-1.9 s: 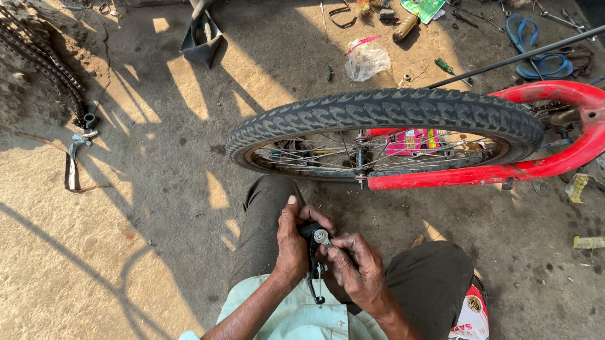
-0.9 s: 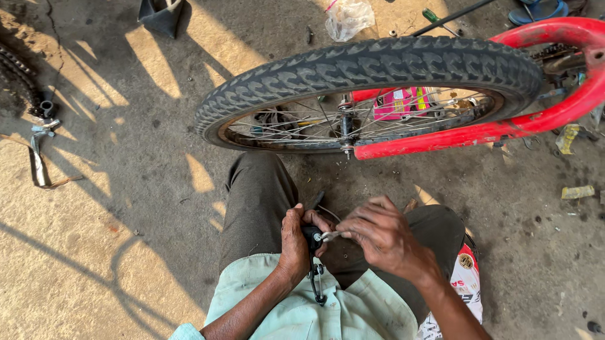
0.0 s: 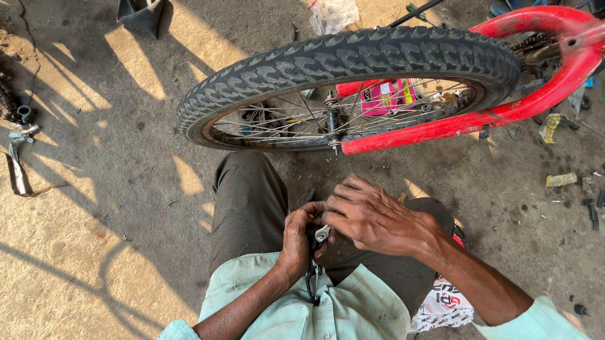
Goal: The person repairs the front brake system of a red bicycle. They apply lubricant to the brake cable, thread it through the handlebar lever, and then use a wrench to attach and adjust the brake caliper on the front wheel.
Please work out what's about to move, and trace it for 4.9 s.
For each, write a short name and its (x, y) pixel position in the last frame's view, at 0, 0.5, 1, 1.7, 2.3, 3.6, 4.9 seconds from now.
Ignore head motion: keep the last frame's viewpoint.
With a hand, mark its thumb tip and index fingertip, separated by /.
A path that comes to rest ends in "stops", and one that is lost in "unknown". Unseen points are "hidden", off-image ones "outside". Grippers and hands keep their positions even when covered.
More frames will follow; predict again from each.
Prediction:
black brake caliper: (313, 264) (332, 232) (332, 230) (366, 232) (359, 179) (294, 175) (270, 170)
small silver wrench: (324, 230) (358, 204) (442, 219) (429, 218) (410, 195) (333, 204) (272, 218)
small silver nut: hidden hidden hidden (357, 279) (374, 225) (269, 147) (250, 135)
left hand: (305, 210)/(332, 210) (332, 174)/(356, 180) (324, 184)/(365, 172) (320, 171)/(347, 137) (321, 156)/(357, 172) (270, 182)/(287, 177) (232, 177)/(259, 189)
right hand: (343, 227)/(332, 221) (376, 204)/(374, 201) (413, 236)/(444, 186) (402, 207)/(390, 185) (391, 189)/(386, 177) (327, 202)/(316, 186) (278, 219)/(267, 227)

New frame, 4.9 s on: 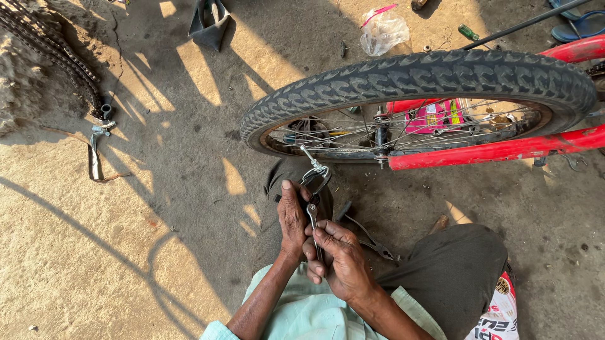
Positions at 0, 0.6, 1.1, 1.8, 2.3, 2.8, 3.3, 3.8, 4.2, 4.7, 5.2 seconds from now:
black brake caliper: (317, 181) (310, 179) (329, 206) (312, 204) (329, 220) (330, 227) (331, 226) (331, 229) (327, 222) (319, 209) (315, 204)
small silver wrench: (315, 227) (313, 219) (315, 239) (313, 201) (326, 210) (316, 209) (320, 211) (325, 221) (395, 204) (342, 217) (337, 185)
small silver nut: (302, 147) (297, 146) (346, 173) (329, 176) hidden hidden hidden hidden (356, 203) (339, 190) (332, 183)
left hand: (282, 184)/(304, 198) (270, 180)/(290, 198) (291, 168)/(304, 205) (280, 169)/(301, 193) (301, 172)/(309, 199) (309, 180)/(323, 202) (306, 179)/(314, 205) (309, 182)/(318, 200) (304, 174)/(309, 204) (294, 169)/(299, 192) (320, 200)/(322, 183)
right hand: (321, 229)/(309, 234) (319, 220)/(317, 229) (318, 252)/(310, 252) (318, 204)/(321, 201) (334, 208)/(336, 204) (322, 201)/(325, 194) (335, 203)/(335, 200) (334, 219)/(338, 214) (378, 203)/(366, 199) (338, 219)/(339, 211) (333, 198)/(326, 194)

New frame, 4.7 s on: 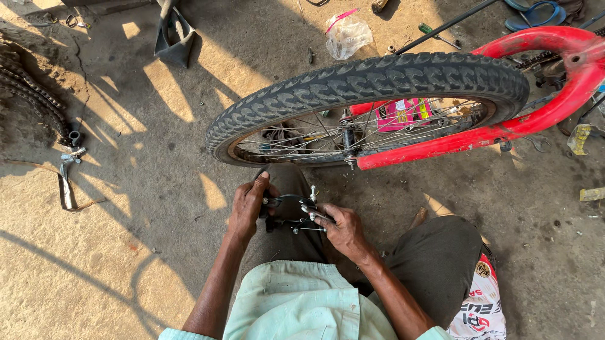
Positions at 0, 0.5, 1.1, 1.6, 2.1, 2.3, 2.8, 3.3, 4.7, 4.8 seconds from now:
black brake caliper: (295, 210) (289, 205) (291, 202) (359, 198) (458, 216) (491, 213) (566, 245) (594, 251) (555, 218) (546, 216)
small silver wrench: (320, 214) (310, 183) (328, 203) (408, 200) (469, 227) (501, 221) (600, 273) (562, 269) (581, 274) (578, 279)
small silver nut: (313, 188) (304, 182) (291, 174) (348, 146) (440, 154) (471, 148) (560, 169) (594, 173) (575, 172) (569, 176)
left hand: (264, 173)/(273, 195) (292, 201)/(294, 183) (279, 202)/(289, 191) (347, 213)/(355, 184) (439, 236)/(448, 201) (462, 234)/(473, 199) (525, 256)/(547, 222) (557, 267)/(575, 232) (534, 203)/(548, 190) (532, 202)/(555, 186)
right hand: (315, 217)/(316, 209) (307, 197)/(300, 194) (341, 204)/(339, 197) (434, 206)/(429, 191) (484, 230)/(489, 224) (523, 225)/(529, 221) outside (563, 277)/(581, 275) (544, 273)/(549, 261) (542, 276)/(547, 264)

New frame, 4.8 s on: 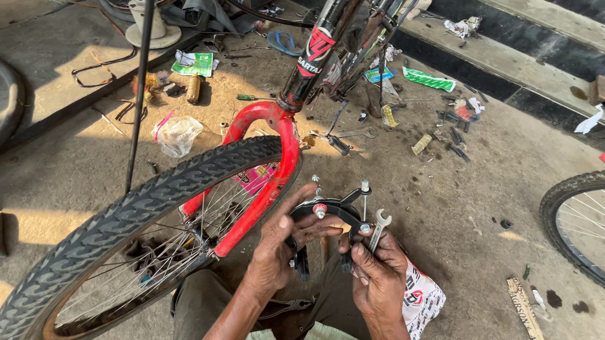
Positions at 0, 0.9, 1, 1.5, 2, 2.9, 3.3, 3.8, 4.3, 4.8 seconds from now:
black brake caliper: (323, 210) (297, 246) (296, 248) (294, 252) (302, 259) (307, 255) (305, 259) (302, 259) (302, 263) (297, 260)
small silver wrench: (377, 232) (353, 275) (371, 261) hidden hidden hidden hidden hidden hidden hidden
small silver nut: (315, 178) (342, 228) (341, 227) (344, 241) (349, 258) (354, 262) (351, 263) (347, 265) (353, 275) (345, 264)
left hand: (282, 217)/(313, 189) (279, 222)/(312, 221) (278, 220)/(311, 222) (287, 230)/(310, 240) (294, 235)/(321, 232) (311, 250)/(325, 236) (319, 265)/(323, 248) (316, 271)/(320, 246) (315, 267)/(325, 245) (313, 270)/(315, 241)
right hand: (359, 246)/(360, 235) (324, 273)/(325, 269) (345, 264)/(341, 259) (310, 260)/(306, 267) (331, 278)/(332, 241) (315, 269)/(329, 230) (371, 255)/(354, 243) (351, 266)/(343, 268) (345, 283)/(351, 275) (350, 267)/(344, 265)

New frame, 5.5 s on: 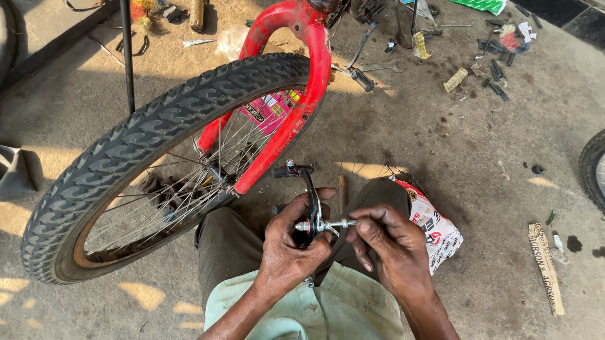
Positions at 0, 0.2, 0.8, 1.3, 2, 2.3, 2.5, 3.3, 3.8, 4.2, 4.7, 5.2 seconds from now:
black brake caliper: (312, 221) (310, 221) (310, 227) (306, 225) (306, 223) (297, 221) (297, 224) (258, 237) (259, 224) (263, 222) (293, 201) (336, 188)
small silver wrench: (333, 231) (333, 231) (333, 231) (333, 231) (333, 231) (333, 231) (333, 231) (333, 231) (319, 220) (310, 221) (313, 205) (366, 202)
small silver nut: (357, 223) (361, 222) hidden hidden hidden hidden hidden hidden (307, 198) (307, 198) hidden hidden
left hand: (324, 237)/(331, 196) (321, 239)/(329, 197) (312, 220)/(330, 206) (323, 231)/(324, 205) (320, 229)/(322, 204) (309, 221)/(313, 201) (296, 213)/(311, 202) (258, 226)/(262, 226) (249, 212)/(259, 212) (259, 210)/(269, 210) (276, 186)/(285, 179) (317, 211)/(323, 203)
right hand: (366, 225)/(355, 217) (367, 226)/(358, 214) (355, 233)/(348, 224) (354, 226)/(349, 230) (337, 233)/(332, 220) (368, 209)/(362, 203) (340, 186)/(338, 183) (329, 200)/(326, 199) (323, 229)/(325, 225) (319, 229)/(318, 226) (316, 234)/(316, 211) (347, 216)/(349, 206)

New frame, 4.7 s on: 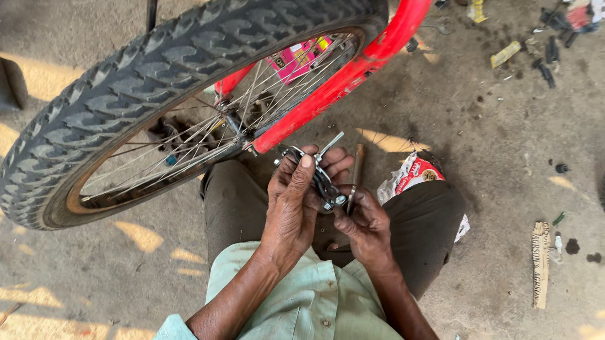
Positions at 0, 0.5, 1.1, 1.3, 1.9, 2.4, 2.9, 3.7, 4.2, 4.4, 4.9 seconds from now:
black brake caliper: (319, 178) (377, 174) (383, 237) (395, 263) (398, 271) (380, 247) (374, 233) (374, 197) (387, 202) (391, 213) (386, 217)
small silver wrench: (351, 199) (423, 213) hidden hidden hidden hidden hidden (428, 254) (445, 253) (445, 246) (431, 256)
left hand: (304, 160)/(316, 152) (354, 208)/(359, 193) (399, 312)/(404, 175) (396, 330)/(406, 183) outside/(445, 246) outside/(429, 236) (386, 308)/(401, 234) (358, 197)/(357, 176) (379, 213)/(380, 188) (397, 224)/(393, 212) (395, 227)/(392, 222)
right hand: (335, 218)/(339, 190) (377, 204)/(381, 193) (414, 236)/(417, 212) (446, 287)/(415, 232) (440, 265)/(431, 216) (425, 240)/(414, 207) (405, 233)/(401, 206) (420, 231)/(416, 217) (426, 230)/(421, 224) (426, 229)/(422, 224) (413, 241)/(411, 235)

